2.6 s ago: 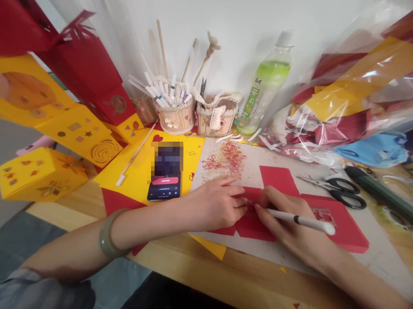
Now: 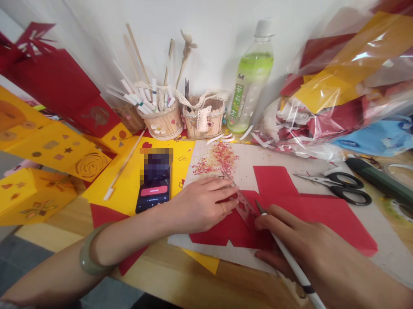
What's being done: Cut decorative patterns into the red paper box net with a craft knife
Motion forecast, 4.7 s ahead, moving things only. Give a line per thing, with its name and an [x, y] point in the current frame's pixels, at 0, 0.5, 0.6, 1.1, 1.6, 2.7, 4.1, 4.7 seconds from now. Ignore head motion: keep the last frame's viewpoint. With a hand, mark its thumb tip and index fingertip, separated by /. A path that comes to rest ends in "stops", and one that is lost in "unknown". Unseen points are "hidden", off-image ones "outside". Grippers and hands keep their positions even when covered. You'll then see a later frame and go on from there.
white pen with black band: [290, 259] [288, 254] [288, 253] [337, 220] [312, 220] [300, 236] [283, 207] [278, 209]
clear plastic stencil ruler: [258, 228] [257, 238] [257, 238] [260, 239] stops
left hand: [234, 208]/[239, 201] [238, 211]/[238, 201] [244, 217]/[238, 201] [252, 231]/[237, 200] [257, 232]/[237, 199] [252, 224]/[236, 198] [256, 227]/[236, 200] [255, 225]/[235, 201]

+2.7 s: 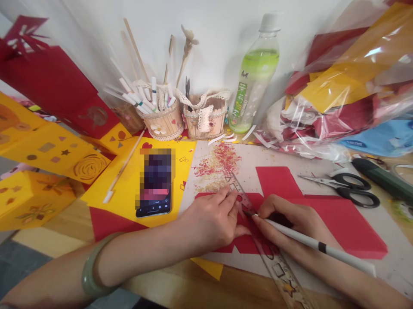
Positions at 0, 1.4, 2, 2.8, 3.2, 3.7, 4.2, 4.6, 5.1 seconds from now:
white pen with black band: [308, 242] [290, 212] [285, 214] [289, 209] [292, 209] [294, 208] [291, 213] [300, 208] [302, 261]
left hand: [257, 229]/[240, 201] [261, 232]/[240, 203] [261, 230]/[239, 204] [259, 232]/[239, 204] [259, 230]/[240, 203] [258, 231]/[240, 203] [258, 231]/[239, 203] [258, 230]/[239, 202] [258, 240]/[247, 199]
right hand: [254, 216]/[262, 227] [251, 208]/[255, 216] [253, 211]/[261, 226] [255, 211]/[261, 223] [252, 206]/[256, 216] [254, 207]/[259, 218] [254, 210]/[262, 222] [254, 205]/[262, 218] [269, 251]/[270, 226]

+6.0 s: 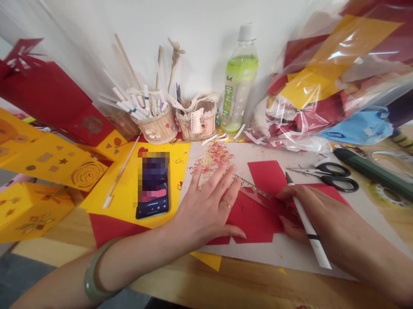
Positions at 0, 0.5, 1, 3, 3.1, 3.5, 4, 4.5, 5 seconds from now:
white pen with black band: [306, 221] [302, 221] [298, 220] [321, 203] [325, 186] [294, 198] [288, 216] [288, 212] [278, 184]
clear plastic stencil ruler: [274, 204] [270, 214] [266, 211] [265, 210] stops
left hand: [250, 237]/[238, 180] [256, 241]/[235, 188] [243, 220]/[232, 200] [234, 204]/[226, 206] [234, 205]/[226, 205] [234, 206]/[226, 204] [236, 206]/[225, 204] [235, 206]/[224, 205] [232, 204]/[225, 204]

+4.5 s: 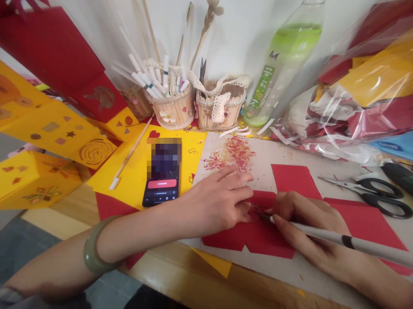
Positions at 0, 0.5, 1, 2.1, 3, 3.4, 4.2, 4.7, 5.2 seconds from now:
white pen with black band: [332, 237] [324, 199] [312, 202] [321, 225] [322, 222] [325, 223] [357, 243] outside outside
clear plastic stencil ruler: [284, 220] [284, 220] [284, 220] [284, 220] [284, 220] [284, 220] [298, 219] [310, 195] [301, 193]
left hand: [256, 213]/[240, 208] [252, 210]/[241, 207] [253, 209]/[241, 208] [254, 214]/[241, 209] [254, 213]/[240, 209] [252, 210]/[241, 208] [253, 195]/[258, 194] [259, 273]/[264, 252] [255, 255]/[259, 241]
right hand: [275, 214]/[288, 228] [270, 195]/[282, 213] [264, 198]/[275, 216] [264, 208]/[274, 223] [264, 210]/[275, 223] [266, 209]/[279, 226] [290, 221]/[293, 206] [328, 211]/[337, 192] [324, 210]/[325, 191]

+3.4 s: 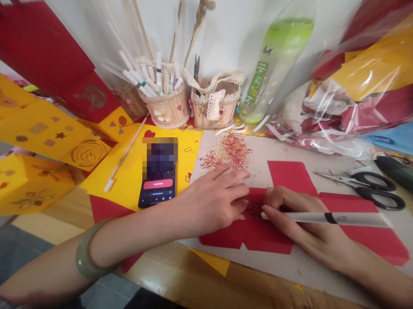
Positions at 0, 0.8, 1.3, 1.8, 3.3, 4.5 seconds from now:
white pen with black band: [321, 218] [352, 236] outside outside [351, 248] [333, 242]
clear plastic stencil ruler: [279, 216] [298, 215] [311, 191] [302, 189] [280, 209] [272, 209]
red paper box net: [295, 221] [295, 221] [298, 223] [297, 221] [298, 249] [289, 241]
left hand: [249, 207]/[238, 206] [249, 193]/[254, 191] [257, 270]/[262, 249] [252, 252]/[257, 238] [250, 234]/[249, 230] [248, 224]/[246, 226]
right hand: [263, 206]/[276, 222] [287, 217]/[290, 202] [324, 206]/[332, 187] [320, 205]/[321, 186] [296, 222]/[295, 209] [282, 214]/[278, 208]

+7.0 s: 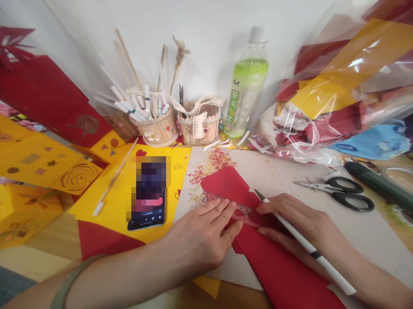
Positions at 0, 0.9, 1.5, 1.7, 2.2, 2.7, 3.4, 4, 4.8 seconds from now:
white pen with black band: [303, 241] [349, 221] [306, 204] [307, 205] [308, 214] [299, 222] [305, 219] [296, 227] [298, 220]
right hand: [264, 221]/[258, 216] [290, 200]/[273, 207] [256, 198]/[271, 209] [257, 200]/[272, 210] [256, 202]/[269, 215] [246, 207]/[260, 219] [251, 206]/[265, 218] [243, 210]/[256, 221] [245, 210]/[259, 220]

